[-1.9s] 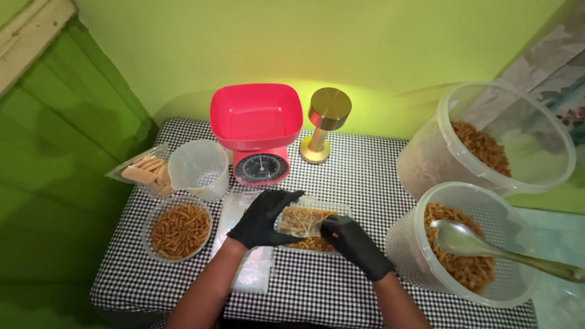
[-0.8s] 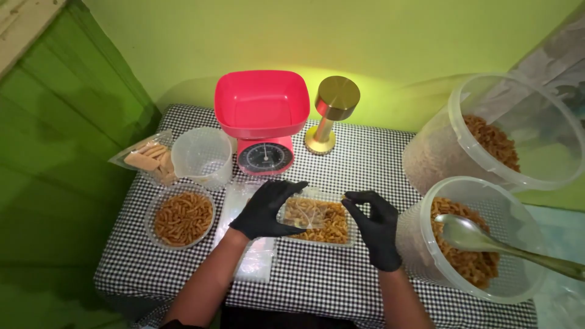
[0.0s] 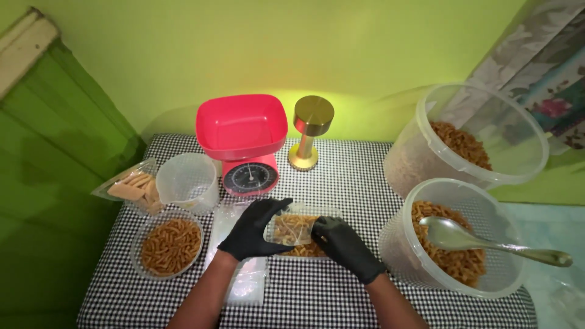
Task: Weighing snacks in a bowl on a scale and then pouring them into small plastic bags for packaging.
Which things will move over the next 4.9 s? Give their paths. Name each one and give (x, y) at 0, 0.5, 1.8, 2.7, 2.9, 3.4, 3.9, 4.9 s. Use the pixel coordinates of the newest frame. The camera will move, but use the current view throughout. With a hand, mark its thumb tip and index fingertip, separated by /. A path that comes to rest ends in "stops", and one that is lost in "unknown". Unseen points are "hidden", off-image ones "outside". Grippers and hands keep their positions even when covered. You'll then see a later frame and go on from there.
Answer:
right hand: (311, 240)/(308, 234) (311, 238)/(310, 237) (322, 222)/(323, 212) (323, 233)/(321, 229) (322, 225)/(325, 216) (313, 246)/(313, 239) (317, 228)/(315, 216) (323, 227)/(322, 219)

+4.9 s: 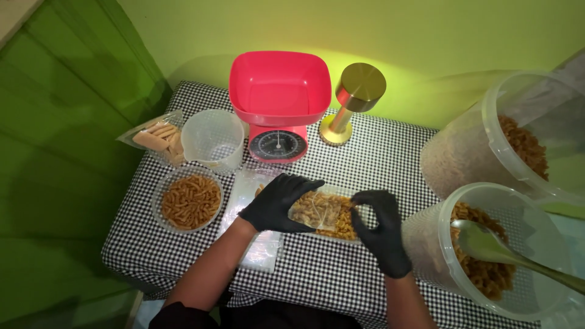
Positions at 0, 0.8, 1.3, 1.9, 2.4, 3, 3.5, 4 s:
right hand: (349, 209)/(350, 201) (335, 219)/(335, 213) (348, 209)/(344, 197) (355, 202)/(359, 195) (334, 222)/(333, 209) (338, 211)/(338, 199) (331, 221)/(329, 213) (340, 216)/(340, 205)

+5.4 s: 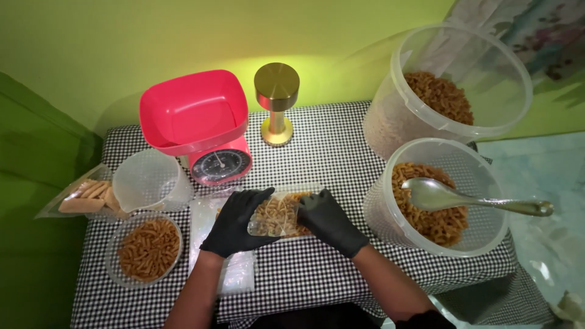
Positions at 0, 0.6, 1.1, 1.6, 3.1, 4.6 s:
right hand: (297, 221)/(295, 215) (292, 213)/(290, 202) (297, 217)/(296, 214) (296, 209)/(289, 197) (299, 202)/(298, 194) (296, 212)/(291, 200)

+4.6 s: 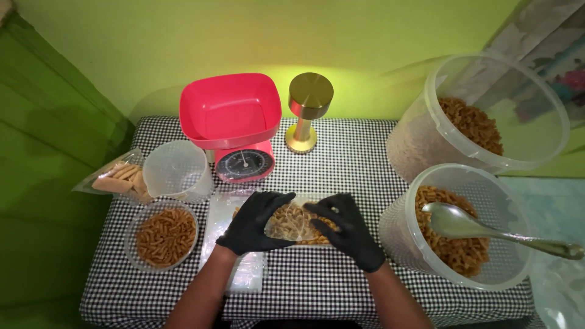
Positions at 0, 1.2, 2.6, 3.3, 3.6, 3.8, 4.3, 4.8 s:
right hand: (313, 220)/(311, 208) (317, 213)/(318, 205) (316, 225)/(311, 216) (316, 220)/(314, 215) (313, 221)/(312, 211) (319, 215)/(316, 205) (315, 215)/(312, 209) (329, 207)/(329, 197)

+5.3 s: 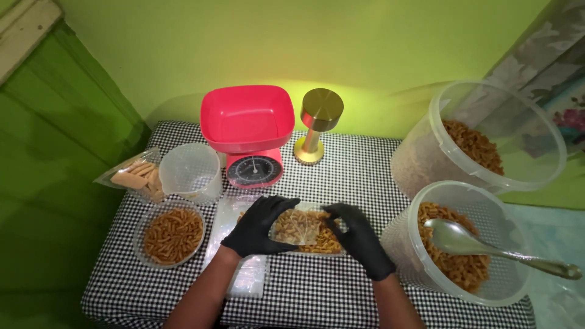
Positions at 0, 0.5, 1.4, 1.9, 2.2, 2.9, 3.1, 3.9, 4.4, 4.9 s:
right hand: (325, 222)/(324, 211) (309, 240)/(310, 236) (306, 244)/(302, 225) (327, 218)/(323, 210) (320, 226)/(309, 212) (311, 239)/(307, 229) (312, 235)/(309, 228) (305, 238)/(303, 225) (311, 227)/(314, 220) (305, 241)/(305, 229)

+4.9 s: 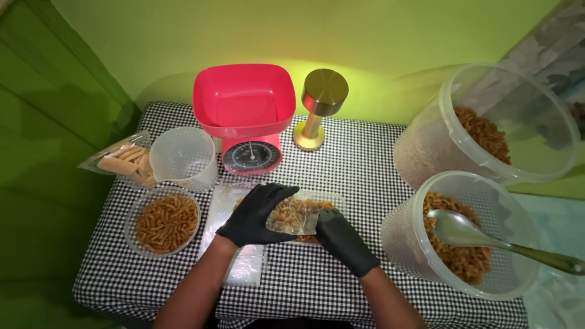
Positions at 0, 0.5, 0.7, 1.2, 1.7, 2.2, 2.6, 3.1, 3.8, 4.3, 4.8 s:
right hand: (305, 231)/(305, 219) (318, 216)/(320, 205) (331, 209)/(329, 198) (323, 214)/(320, 209) (320, 212)/(326, 204) (314, 230)/(317, 223) (329, 209)/(337, 202) (314, 229)/(311, 221) (329, 205)/(331, 197) (310, 218)/(317, 200) (316, 220)/(311, 214)

